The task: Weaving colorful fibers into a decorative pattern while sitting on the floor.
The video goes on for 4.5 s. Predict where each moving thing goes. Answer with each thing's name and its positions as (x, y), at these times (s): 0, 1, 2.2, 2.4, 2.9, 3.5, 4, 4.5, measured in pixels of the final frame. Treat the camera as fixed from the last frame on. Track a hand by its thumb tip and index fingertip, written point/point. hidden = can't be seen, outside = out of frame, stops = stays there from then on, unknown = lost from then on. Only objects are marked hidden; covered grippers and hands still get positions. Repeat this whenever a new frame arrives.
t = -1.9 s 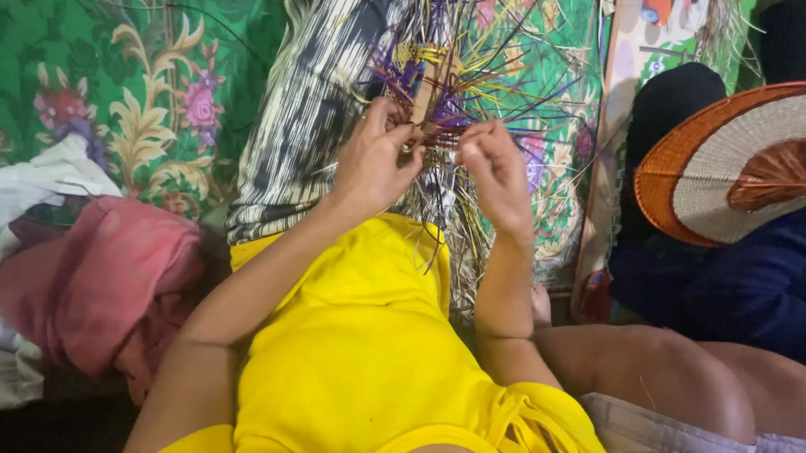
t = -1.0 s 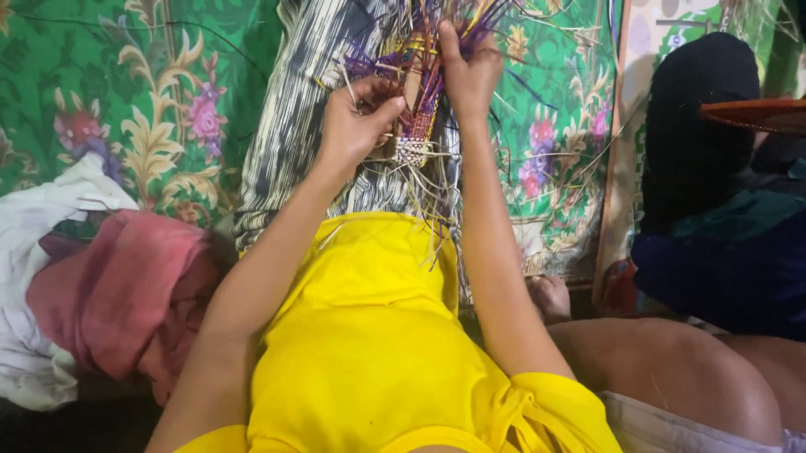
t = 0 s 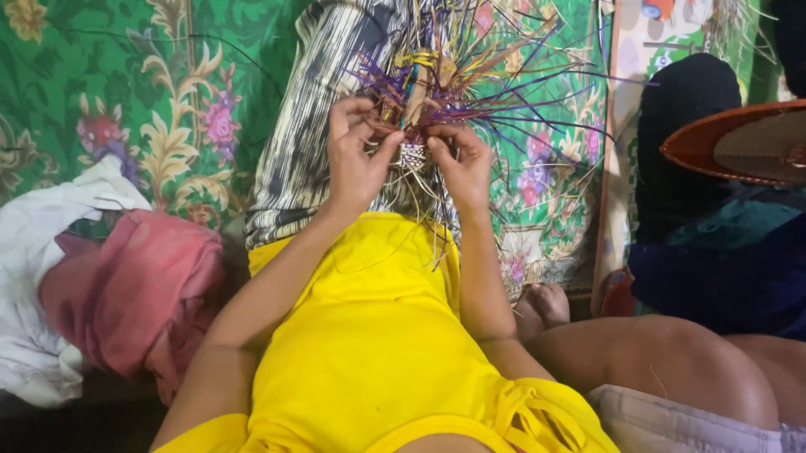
left hand: (401, 132)/(391, 137) (383, 152)/(385, 149) (419, 158)/(408, 146) (400, 153)/(396, 151) (400, 150)/(404, 145) (409, 150)/(410, 141) (414, 154)/(410, 149) (414, 151)/(404, 143)
right hand: (427, 145)/(429, 133) (425, 155)/(428, 148) (428, 149)/(420, 150) (427, 151)/(423, 154) (424, 173)/(430, 137) (430, 151)/(426, 143) (437, 160)/(438, 157) (449, 169)/(438, 164)

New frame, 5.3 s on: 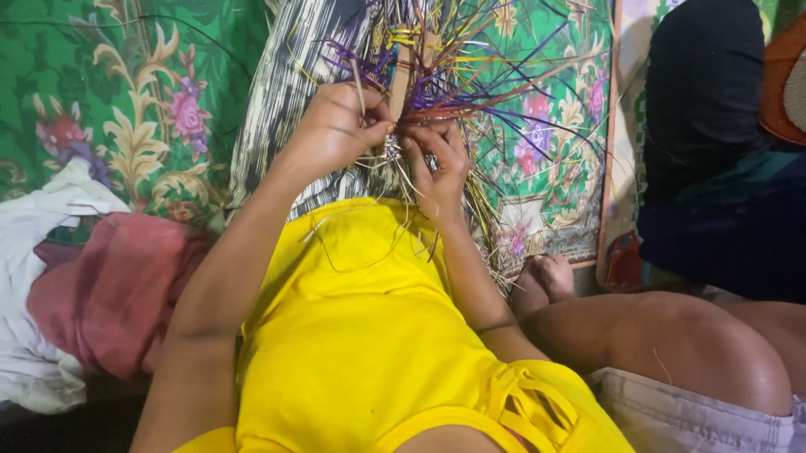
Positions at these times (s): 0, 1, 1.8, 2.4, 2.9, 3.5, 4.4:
woven piece with colorful fibers and wooden handle: (399, 98) (402, 101) (391, 94) (382, 87) (380, 83) (373, 81) (372, 89)
left hand: (391, 129)/(391, 129) (389, 124)/(391, 123) (377, 121)/(386, 122) (360, 112)/(368, 110) (361, 114)/(368, 107) (354, 107)/(359, 100) (353, 130)/(357, 124)
right hand: (409, 139)/(407, 130) (417, 140)/(412, 136) (391, 128)/(392, 103) (388, 120)/(395, 110) (388, 118)/(382, 104) (393, 109)/(370, 108) (386, 127)/(382, 117)

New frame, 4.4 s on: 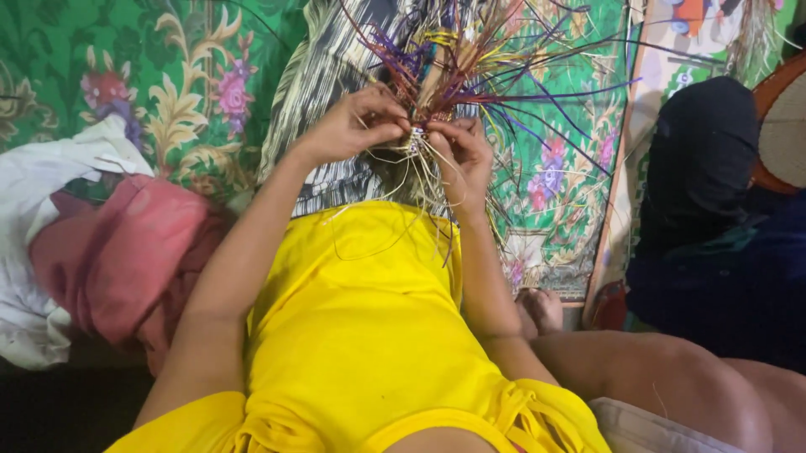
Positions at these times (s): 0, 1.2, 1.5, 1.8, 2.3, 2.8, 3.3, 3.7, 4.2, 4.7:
left hand: (400, 132)/(405, 127) (368, 105)/(368, 101) (242, 61)/(205, 42) (405, 128)/(419, 127) (402, 128)/(388, 114) (380, 129)/(383, 121) (408, 121)/(410, 112) (414, 123)/(414, 114) (414, 115)/(413, 110) (406, 111)/(406, 106)
right hand: (431, 135)/(429, 125) (426, 121)/(425, 122) (426, 125)/(427, 129) (420, 135)/(423, 135) (427, 127)/(428, 123) (433, 123)/(430, 121) (424, 129)/(428, 120) (425, 134)/(440, 116) (428, 128)/(438, 114) (425, 115)/(432, 105)

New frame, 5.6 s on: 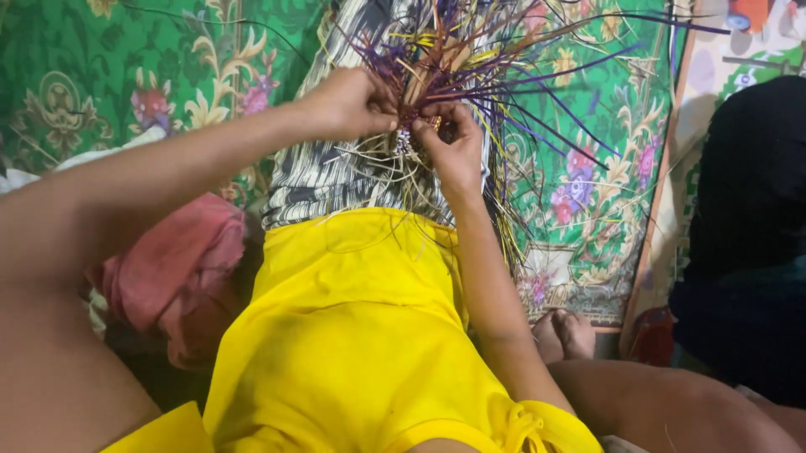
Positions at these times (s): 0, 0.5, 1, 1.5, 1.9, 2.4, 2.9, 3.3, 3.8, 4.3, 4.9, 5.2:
right hand: (414, 125)/(427, 114) (413, 103)/(435, 113) (409, 103)/(437, 117) (408, 102)/(434, 114) (408, 105)/(432, 113) (406, 105)/(434, 116) (416, 128)/(436, 118) (419, 126)/(436, 113) (407, 131)/(429, 116) (415, 129)/(433, 117) (410, 137)/(428, 120) (406, 137)/(429, 120)

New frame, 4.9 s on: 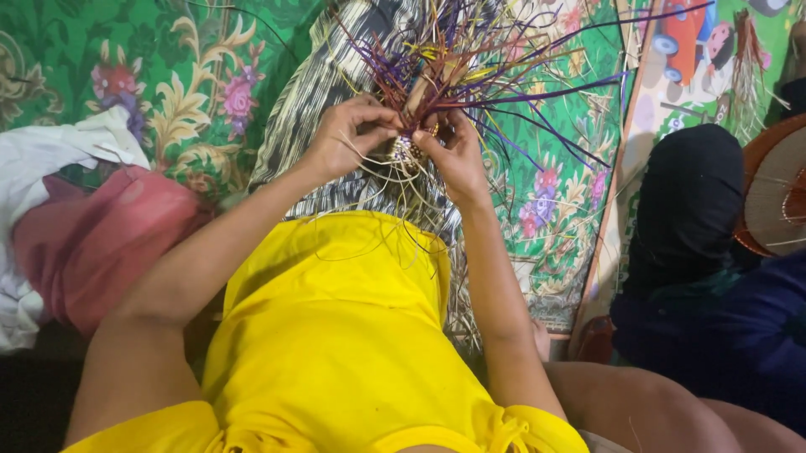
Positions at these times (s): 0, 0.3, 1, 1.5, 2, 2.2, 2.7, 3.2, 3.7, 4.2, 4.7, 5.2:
left hand: (397, 136)/(400, 127) (384, 132)/(390, 132) (387, 130)/(389, 130) (393, 129)/(400, 120) (392, 131)/(390, 133) (394, 126)/(393, 130) (395, 128)/(396, 130) (395, 127)/(386, 128) (396, 119)/(385, 121) (393, 127)/(384, 129) (394, 128)/(387, 124) (397, 128)/(384, 122)
right hand: (409, 139)/(429, 125) (405, 139)/(428, 125) (408, 131)/(431, 124) (410, 131)/(424, 110) (408, 127)/(430, 116) (409, 128)/(434, 121) (409, 129)/(429, 116) (403, 127)/(422, 106) (408, 131)/(428, 116) (406, 129)/(424, 108) (406, 128)/(424, 106) (416, 133)/(430, 118)

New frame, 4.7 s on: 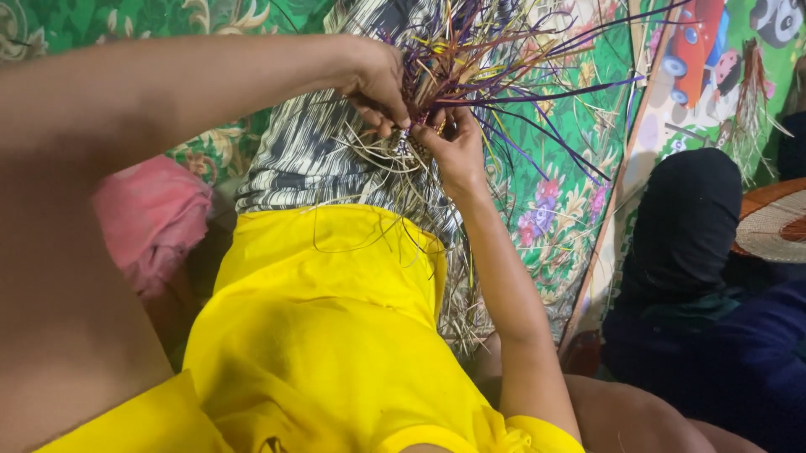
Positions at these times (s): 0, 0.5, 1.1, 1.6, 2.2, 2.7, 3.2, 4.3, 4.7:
left hand: (401, 128)/(394, 124) (404, 129)/(392, 121) (398, 127)/(403, 126) (394, 129)/(399, 129) (401, 132)/(399, 132) (395, 124)/(392, 133) (401, 127)/(398, 128) (401, 134)/(400, 109) (416, 132)/(400, 107)
right hand: (414, 130)/(433, 109) (423, 135)/(438, 121) stops

